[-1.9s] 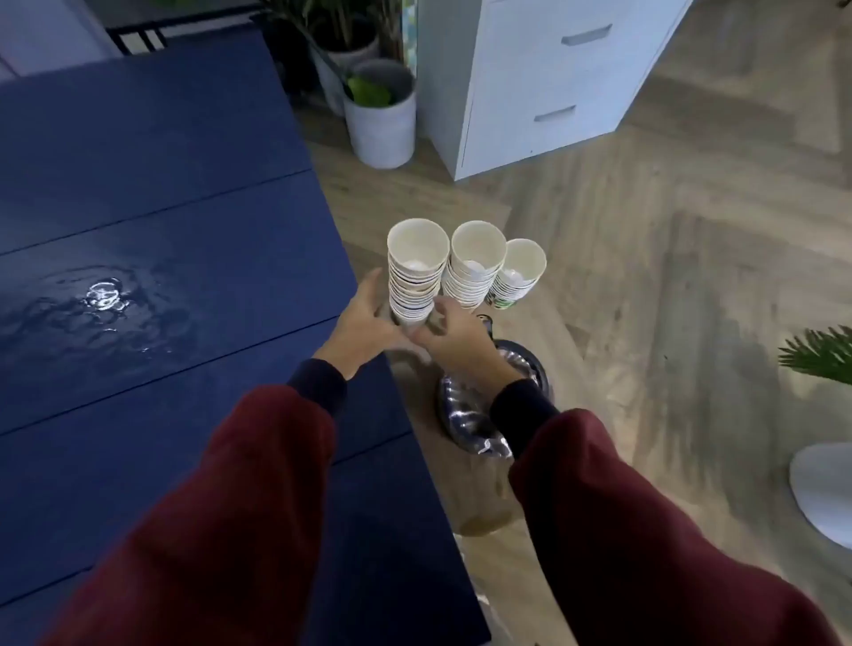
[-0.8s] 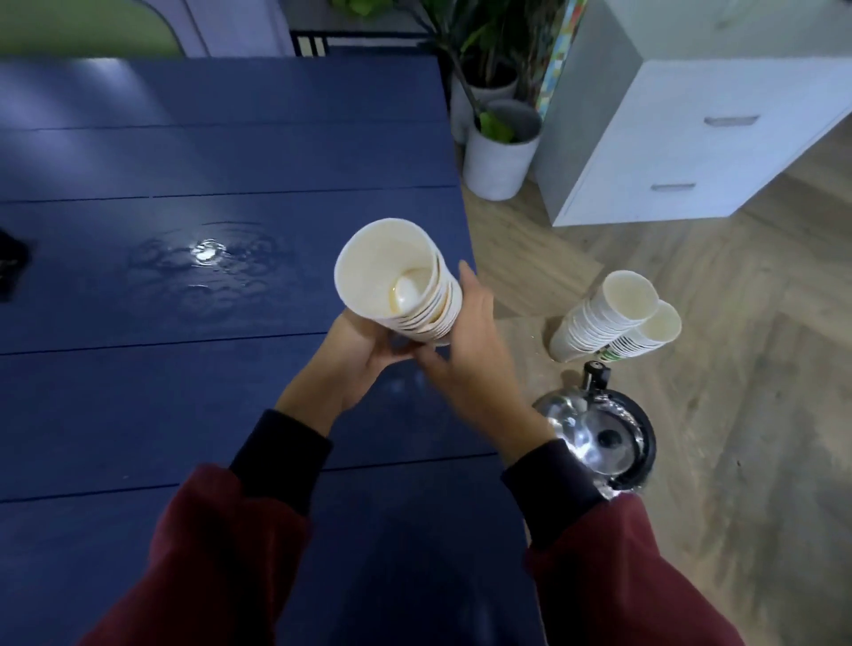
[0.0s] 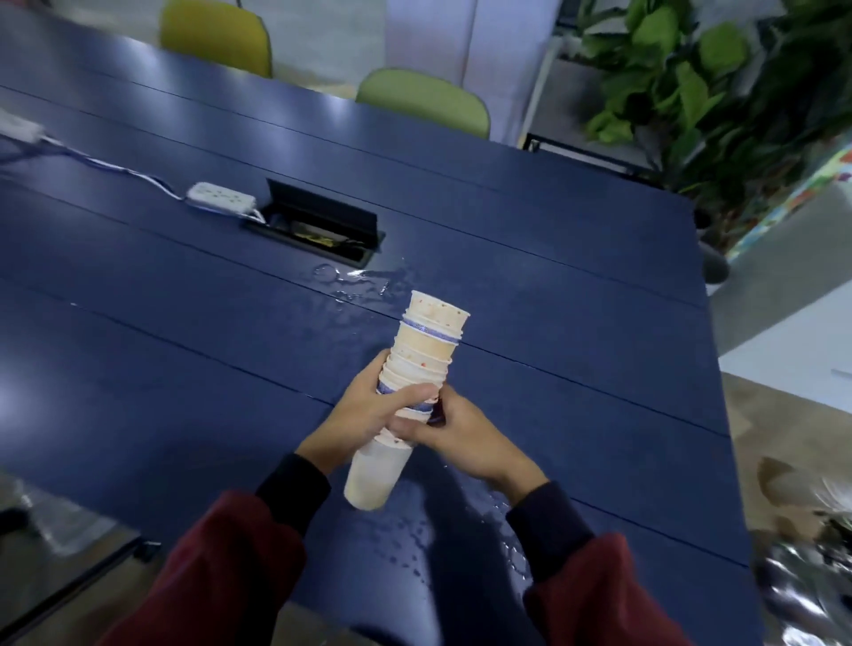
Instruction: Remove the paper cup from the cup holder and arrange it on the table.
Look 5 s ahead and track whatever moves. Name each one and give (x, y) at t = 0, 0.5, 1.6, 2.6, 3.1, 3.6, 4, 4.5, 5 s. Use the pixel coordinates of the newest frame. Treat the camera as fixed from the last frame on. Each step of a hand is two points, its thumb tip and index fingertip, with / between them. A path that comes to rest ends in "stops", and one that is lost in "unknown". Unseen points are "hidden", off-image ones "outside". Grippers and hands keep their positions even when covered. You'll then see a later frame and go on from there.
stack of paper cups with blue bands: (406, 397) (342, 414) (236, 355) (273, 373) (286, 416) (268, 303) (285, 305) stops
speckled paper cup: hidden (392, 329) (442, 327) stops
paper cup with red swirls: hidden hidden hidden hidden (391, 354) (393, 363) (398, 360) (374, 399) (388, 352)
left hand: (432, 393)/(425, 366) (382, 400)/(379, 349) (281, 341)/(297, 312) (318, 361)/(333, 335) (342, 396)/(354, 376) (300, 291)/(265, 261) (314, 326)/(260, 297) (402, 412)/(384, 387) (400, 376)/(390, 330)
right hand: (390, 424)/(402, 389) (410, 330)/(404, 339) (309, 295)/(305, 319) (387, 322)/(390, 323) (429, 334)/(416, 350) (427, 351)/(419, 366) (423, 362)/(416, 370) (399, 377)/(394, 389) (484, 374)/(482, 367)

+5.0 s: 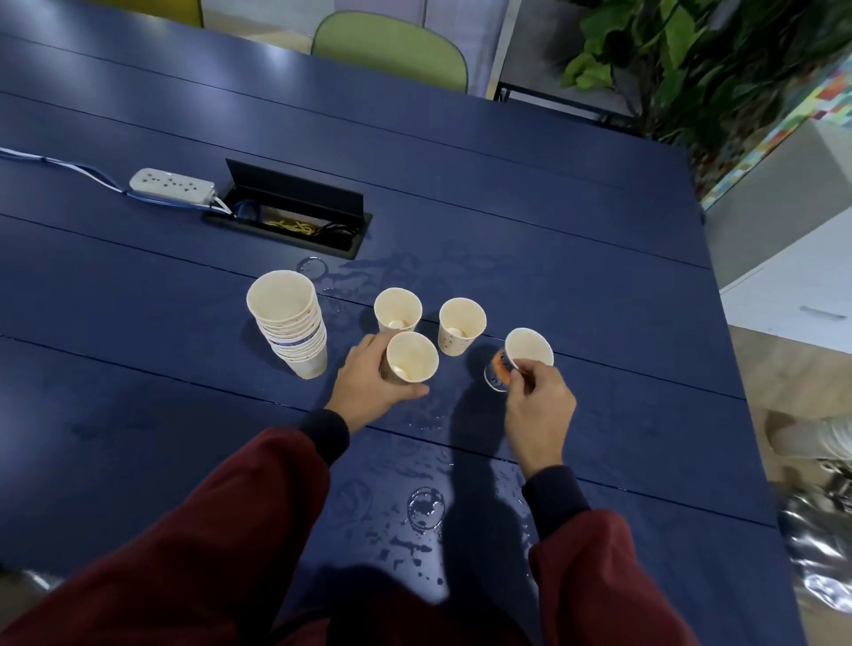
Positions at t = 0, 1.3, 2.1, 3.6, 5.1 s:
stack of paper cups with blue bands: (290, 324) (291, 341) (297, 418) (446, 497) (377, 503)
left hand: (431, 389)/(409, 335) (315, 374)/(282, 341) (343, 426)/(345, 348) (495, 506)/(481, 438) (428, 512)/(424, 456)
right hand: (519, 375)/(515, 366) (306, 309)/(314, 323) (467, 383)/(461, 403) (560, 435)/(559, 423) (436, 458)/(432, 479)

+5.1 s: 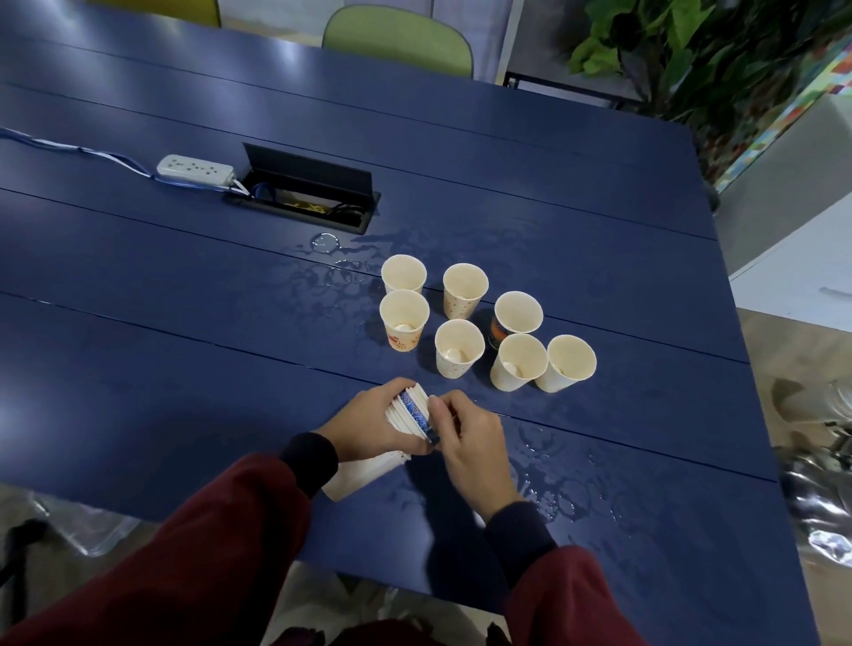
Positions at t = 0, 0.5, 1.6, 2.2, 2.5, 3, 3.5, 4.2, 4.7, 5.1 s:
stack of paper cups with blue bands: (382, 440) (295, 403) (231, 374) (220, 382) (225, 395) (260, 414) (271, 431) (338, 470) (390, 460) (386, 467)
speckled paper cup: hidden (356, 351) (348, 283) stops
orange and blue paper cup: hidden hidden hidden hidden hidden (316, 386) (402, 372) stops
white paper cup: hidden hidden hidden hidden hidden hidden hidden hidden (459, 420) (478, 401)
left hand: (429, 450)/(426, 402) (339, 409)/(341, 360) (276, 380)/(277, 348) (264, 383)/(251, 356) (267, 406)/(267, 377) (307, 432)/(313, 398) (324, 426)/(315, 391) (390, 471)/(379, 441) (436, 480)/(428, 429) (434, 481)/(416, 440)
right hand: (436, 398)/(433, 420) (371, 332)/(374, 364) (271, 334)/(273, 353) (316, 342)/(320, 329) (263, 361)/(266, 384) (322, 382)/(318, 414) (392, 398)/(392, 392) (377, 428)/(383, 458) (491, 420)/(479, 440) (477, 424)/(478, 409)

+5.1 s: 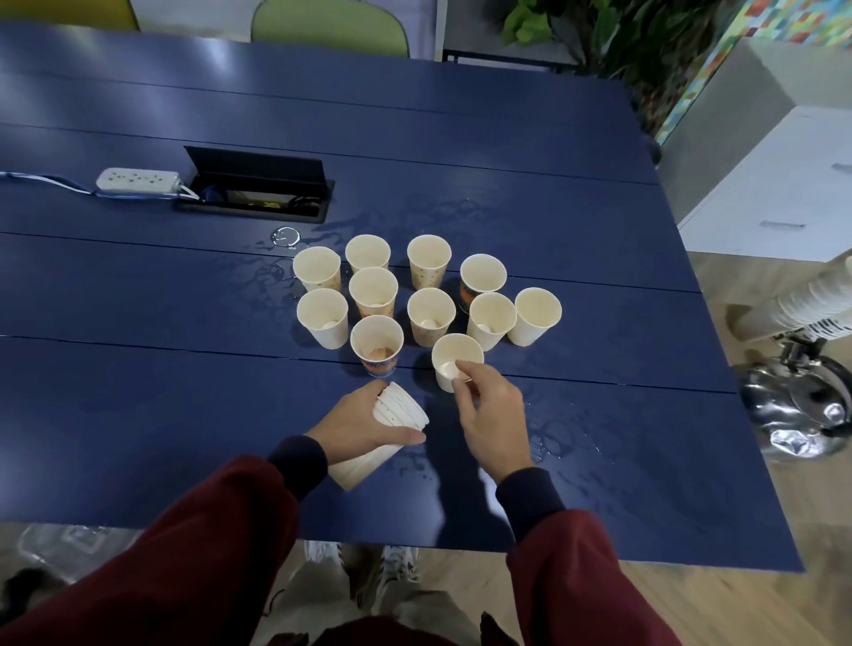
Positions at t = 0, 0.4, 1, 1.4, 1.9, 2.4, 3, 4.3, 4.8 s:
stack of paper cups with blue bands: (378, 434) (399, 391) (291, 235) (223, 163) (228, 173) (207, 169) (205, 167) (140, 167) (140, 167)
white paper cup: hidden hidden hidden (374, 166) (390, 205) stops
white paper cup: hidden hidden hidden hidden hidden hidden hidden (293, 201) (302, 147)
white paper cup: hidden hidden hidden hidden hidden hidden hidden (274, 216) (286, 193)
left hand: (424, 438)/(403, 405) (441, 398)/(429, 367) (376, 280)/(361, 244) (314, 207)/(288, 181) (306, 216)/(280, 191) (300, 212)/(283, 198) (297, 214)/(276, 192) (264, 203)/(244, 174) (292, 199)/(268, 163)
right hand: (458, 380)/(457, 367) (443, 342)/(452, 382) (372, 225)/(375, 253) (382, 141)/(383, 166) (363, 190)/(373, 196) (283, 179)/(283, 192) (277, 166)/(280, 182) (272, 162)/(279, 181) (288, 89)/(293, 116)

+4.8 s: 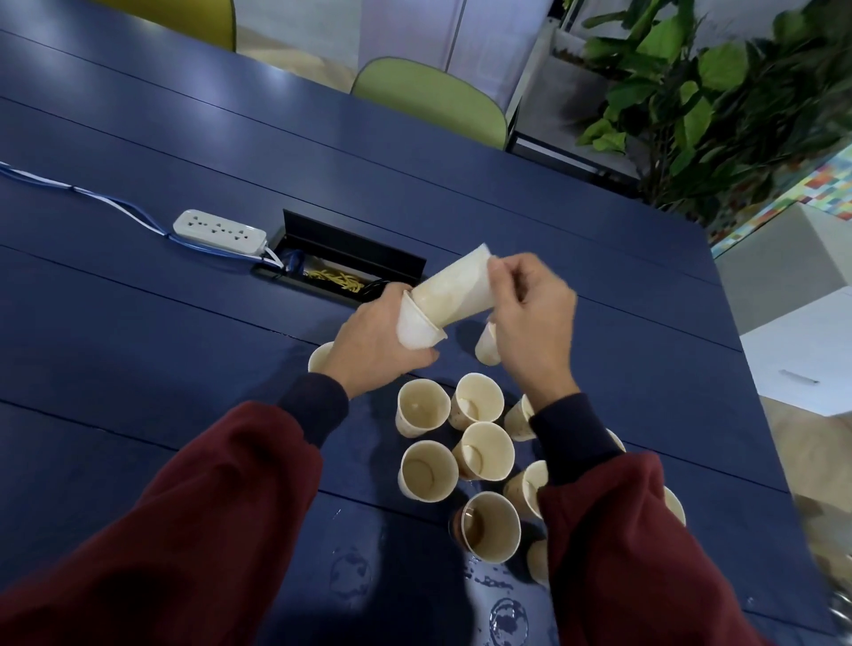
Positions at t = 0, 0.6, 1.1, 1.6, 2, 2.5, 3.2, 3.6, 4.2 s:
stack of paper cups with blue bands: (321, 360) (321, 360) (321, 360) (338, 377) (361, 483) (370, 619) hidden hidden hidden
white paper cup: (455, 286) (460, 332) stops
white paper cup: (417, 324) (407, 333) (396, 337) stops
speckled paper cup: hidden hidden hidden hidden hidden hidden (352, 388) (349, 424) (350, 434)
white paper cup: hidden hidden hidden hidden hidden hidden (281, 421) (307, 372) (335, 369)
left hand: (439, 351)/(415, 298) (424, 349)/(401, 324) (415, 352)/(388, 309) (358, 392)/(332, 349) (392, 427)/(363, 363) (374, 501)/(340, 443) (295, 447)/(275, 401) (315, 395)/(305, 351) (345, 370)/(340, 338)
right hand: (495, 258)/(489, 285) (459, 347)/(455, 333) (452, 354)/(450, 333) (420, 372)/(420, 348) (383, 421)/(384, 412) (373, 483)/(379, 495) (367, 403)/(371, 409) (345, 441)/(356, 456) (396, 429)/(395, 431)

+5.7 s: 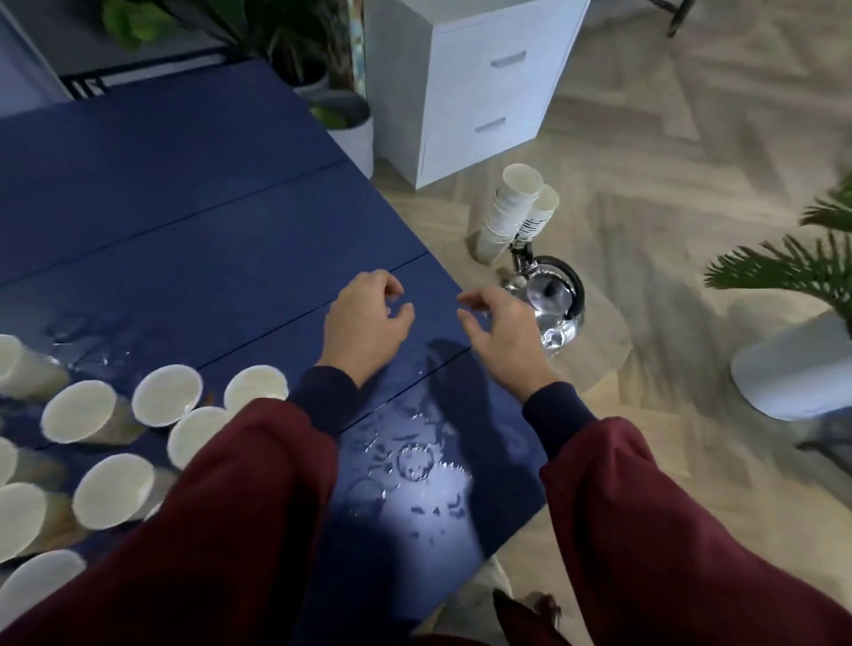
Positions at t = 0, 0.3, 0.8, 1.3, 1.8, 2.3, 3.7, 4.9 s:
stack of white paper cups: (507, 212) (507, 212) (498, 211) (497, 216) (488, 209) (356, 352) (21, 510) (80, 488)
white paper cup: hidden hidden hidden hidden hidden hidden (74, 336) outside
left hand: (407, 304)/(400, 294) (486, 257)/(479, 247) (512, 233)/(491, 223) (520, 230)/(501, 216) (530, 216)/(491, 195) (389, 309)/(354, 255) outside (7, 443)/(0, 406)
right hand: (464, 313)/(462, 302) (531, 248)/(528, 241) (529, 200)/(533, 181) (522, 197)/(532, 195) (544, 112)/(548, 116) (378, 241)/(393, 265) (89, 348)/(100, 349) (93, 308)/(107, 331)

